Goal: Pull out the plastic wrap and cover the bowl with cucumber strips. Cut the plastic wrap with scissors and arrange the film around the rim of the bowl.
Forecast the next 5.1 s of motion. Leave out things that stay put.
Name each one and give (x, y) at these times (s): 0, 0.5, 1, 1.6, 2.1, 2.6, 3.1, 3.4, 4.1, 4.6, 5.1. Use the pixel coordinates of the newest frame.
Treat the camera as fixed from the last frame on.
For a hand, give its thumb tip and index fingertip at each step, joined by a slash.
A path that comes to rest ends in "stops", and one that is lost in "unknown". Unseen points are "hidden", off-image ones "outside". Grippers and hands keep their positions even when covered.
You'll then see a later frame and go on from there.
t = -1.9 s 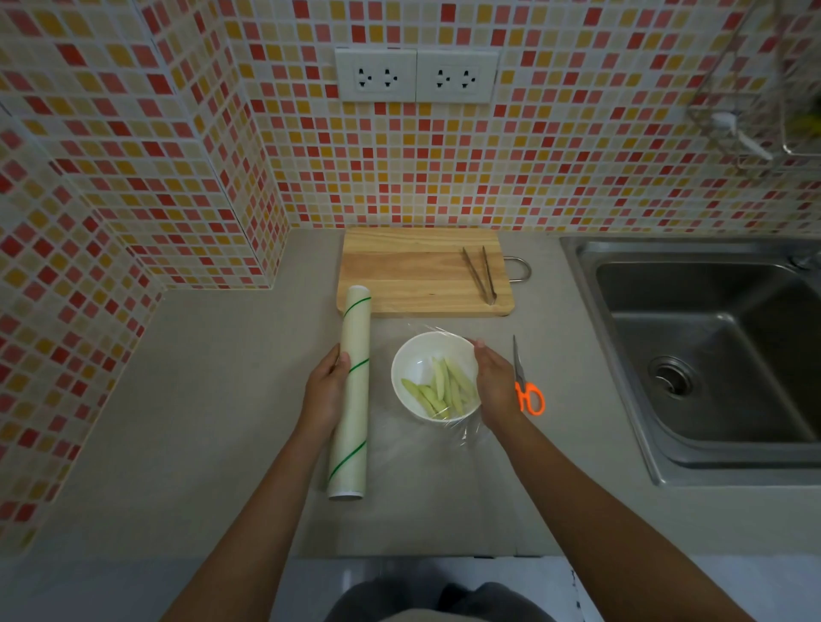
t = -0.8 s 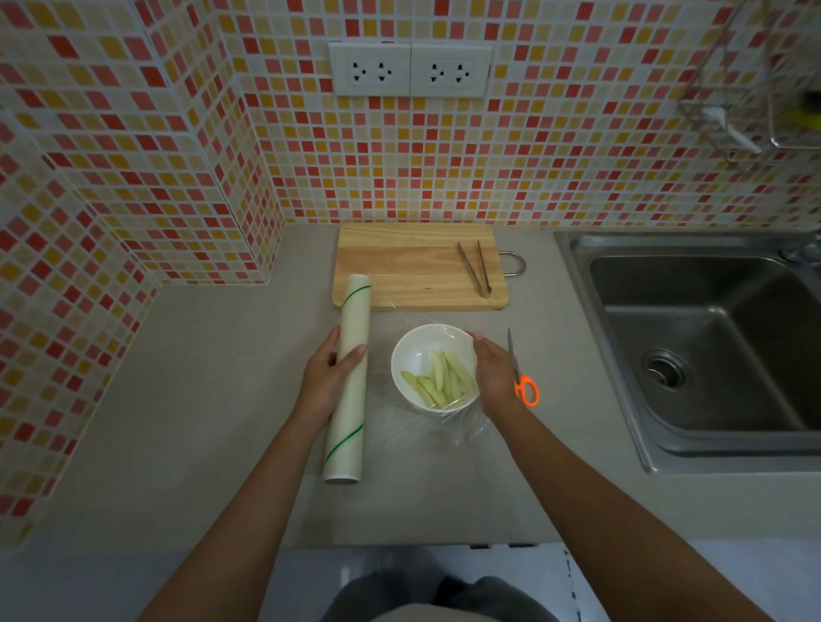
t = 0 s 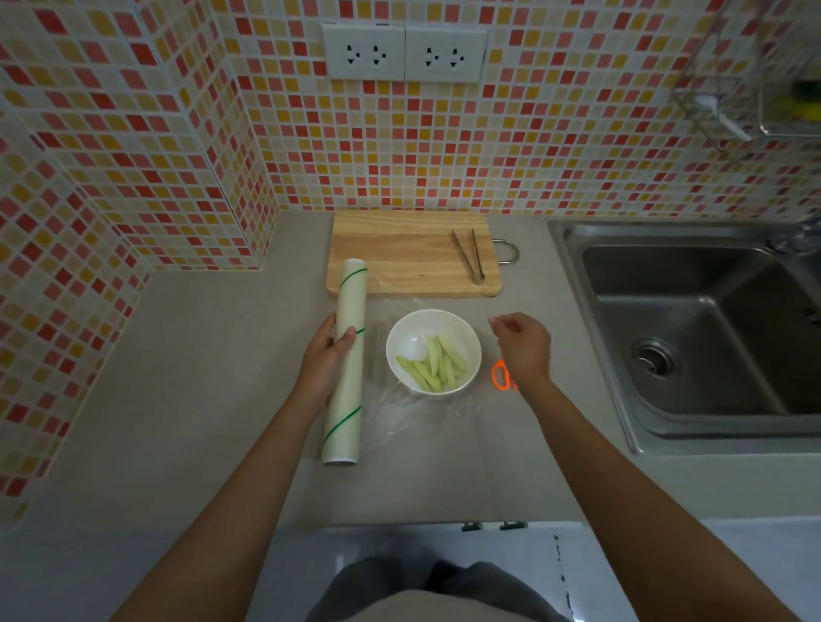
orange-handled scissors: (505, 363) (500, 371) (513, 386) (414, 495) (364, 463) (368, 456) (369, 457) (368, 434) (366, 400) (366, 373) (367, 345)
left hand: (354, 330)/(349, 315) (352, 330)/(338, 315) (353, 329)/(334, 316) (357, 322)/(346, 307) (356, 323)/(344, 309) (355, 325)/(357, 316) (356, 324)/(359, 318) (354, 328)/(356, 324) (355, 331)/(359, 329) stops
right hand: (493, 318)/(492, 327) (500, 379)/(514, 387) (510, 390)/(531, 400) (398, 492)/(403, 531) (354, 447)/(354, 503) (360, 441)/(358, 495) (366, 448)/(370, 500) (365, 418)/(366, 475) (362, 386)/(365, 439) (364, 358)/(368, 402) (364, 331)/(363, 375)

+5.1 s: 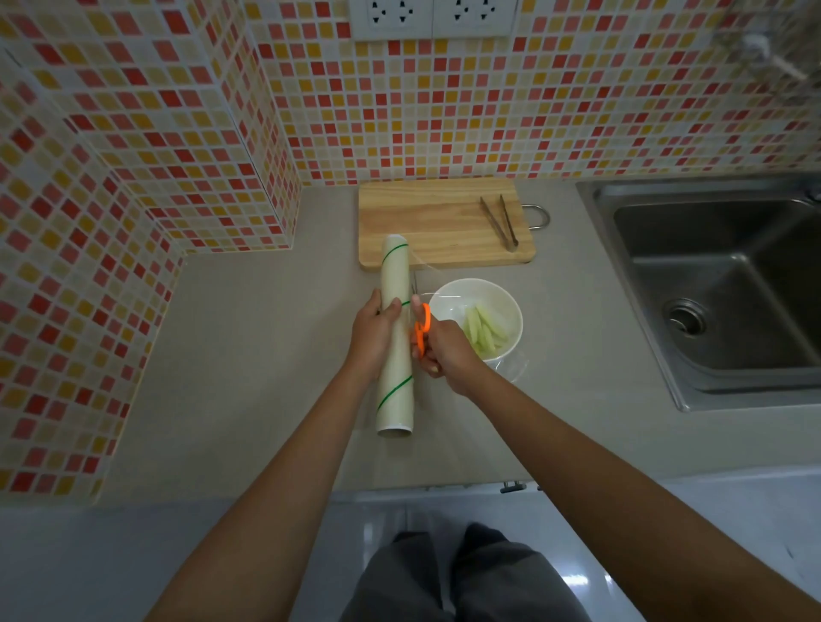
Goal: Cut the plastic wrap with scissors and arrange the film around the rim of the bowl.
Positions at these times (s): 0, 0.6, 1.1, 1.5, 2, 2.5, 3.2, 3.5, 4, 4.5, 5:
plastic wrap roll with green stripe: (395, 333) (397, 335) (399, 341) (395, 350) (367, 370) (368, 370) (372, 366) stops
orange-handled scissors: (419, 313) (421, 284) (424, 267) (423, 250) (538, 282) (545, 335) (556, 335) stops
left hand: (398, 303)/(403, 304) (400, 303)/(406, 295) (401, 307)/(408, 299) (398, 313)/(404, 301) (382, 347)/(362, 337) (387, 346)/(345, 333) (378, 309)/(360, 301) (430, 282)/(435, 300) (426, 292)/(438, 302) (421, 300)/(442, 303) (426, 317)/(420, 302)
right hand: (411, 300)/(414, 344) (412, 267)/(418, 314) (413, 250)/(421, 290) (412, 233)/(419, 273) (530, 285)/(537, 319) (545, 340)/(561, 350) (550, 285)/(537, 301) (511, 282)/(492, 287) (509, 291)/(492, 292) stops

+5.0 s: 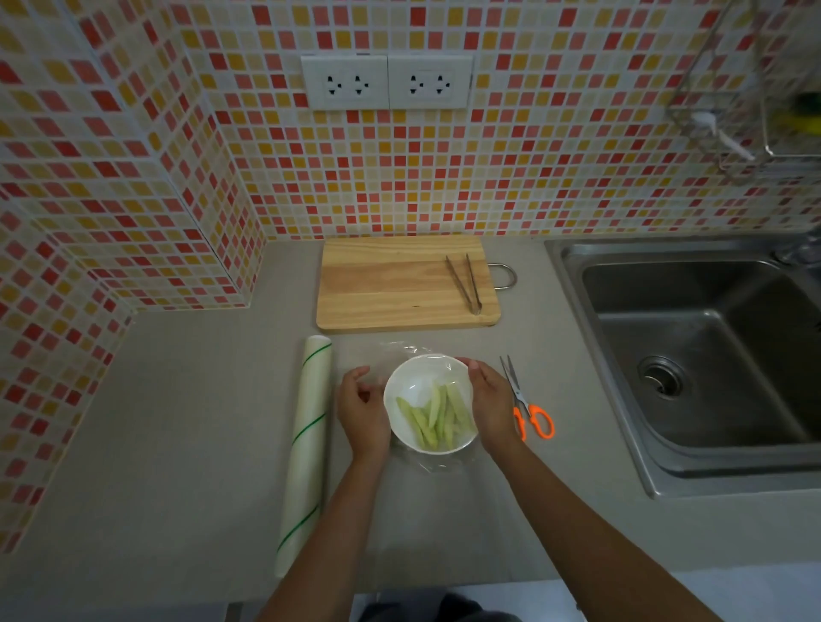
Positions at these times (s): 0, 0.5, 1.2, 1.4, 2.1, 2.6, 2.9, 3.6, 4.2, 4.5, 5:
white bowl of cucumber strips: (432, 404) (430, 413) (434, 413) (434, 412) (432, 413) (433, 419) (438, 416) stops
clear plastic film sheet: (430, 404) (430, 412) (434, 413) (435, 412) (432, 414) (432, 421) (437, 419) stops
left hand: (379, 388)/(374, 372) (377, 380)/(371, 357) (387, 375)/(374, 347) (389, 374)/(375, 346) (387, 372)/(377, 348) (402, 361)/(400, 346) (367, 355)/(389, 372) (393, 376)/(395, 405) (377, 385)/(373, 398) (385, 394)/(375, 398) (358, 364)/(397, 395)
right hand: (472, 368)/(453, 364) (478, 387)/(457, 389) (451, 359)/(445, 363) (473, 356)/(461, 360) (455, 350)/(427, 366) (470, 352)/(448, 366) (455, 365)/(438, 371) (467, 371)/(449, 373) (467, 372)/(450, 374) (470, 372)/(452, 374) (475, 372)/(457, 372)

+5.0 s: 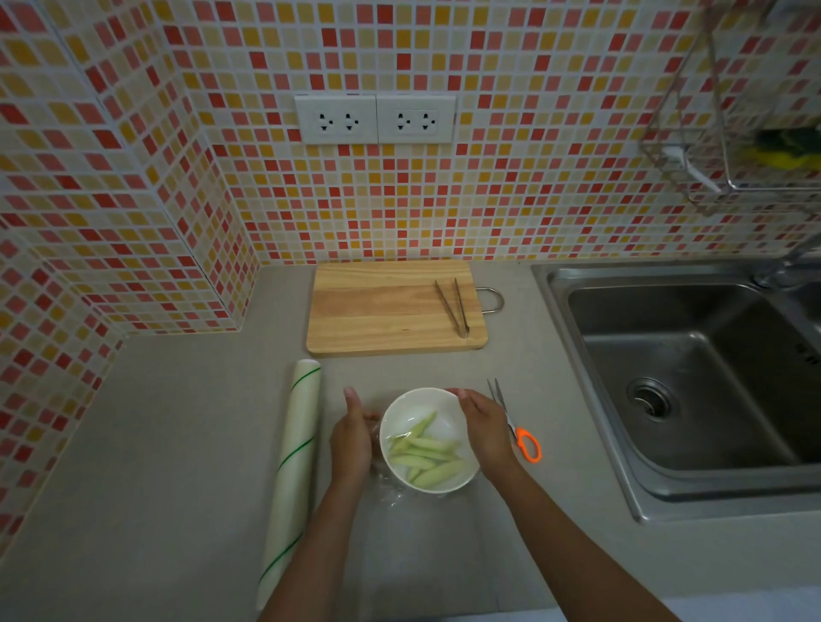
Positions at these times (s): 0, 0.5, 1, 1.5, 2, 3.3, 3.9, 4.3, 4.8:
left hand: (346, 387)/(384, 419) (388, 397)/(391, 420) (387, 405)/(376, 425) (366, 394)/(377, 390) (383, 405)/(390, 385) (372, 392)/(370, 377) (388, 401)/(396, 395) (392, 400)/(398, 392) (371, 373)/(378, 367)
right hand: (462, 395)/(444, 396) (455, 397)/(439, 401) (455, 399)/(440, 401) (462, 402)/(443, 401) (452, 393)/(430, 400) (450, 377)/(435, 387) (457, 372)/(431, 385) (434, 375)/(409, 402) (453, 398)/(434, 394)

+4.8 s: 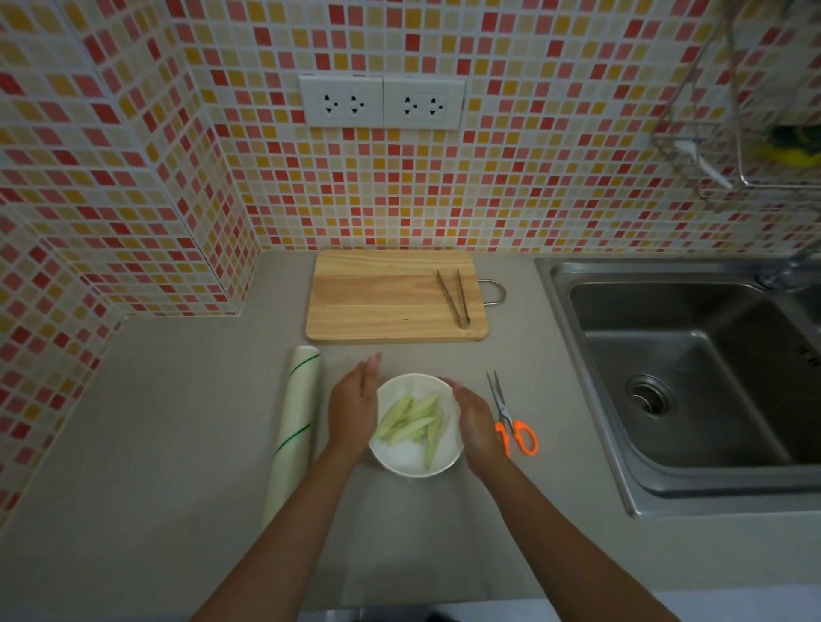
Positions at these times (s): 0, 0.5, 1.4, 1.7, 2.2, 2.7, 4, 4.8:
white bowl of cucumber strips: (417, 425) (422, 422) (414, 410) (413, 409) (414, 408) (419, 407) (422, 410) (414, 404)
clear plastic film sheet: (417, 425) (422, 422) (414, 410) (413, 409) (414, 408) (419, 407) (422, 410) (414, 404)
left hand: (370, 362)/(377, 355) (371, 388)/(387, 390) (373, 387)/(389, 391) (377, 381)/(394, 389) (370, 360)/(378, 355) (357, 389)/(387, 379) (344, 369)/(363, 360) (334, 348)/(365, 348)
right hand: (452, 388)/(432, 385) (444, 373)/(428, 387) (455, 379)/(436, 387) (450, 382)/(442, 386) (452, 375)/(441, 369) (469, 373)/(433, 380) (503, 377)/(465, 373) (487, 359)/(451, 364)

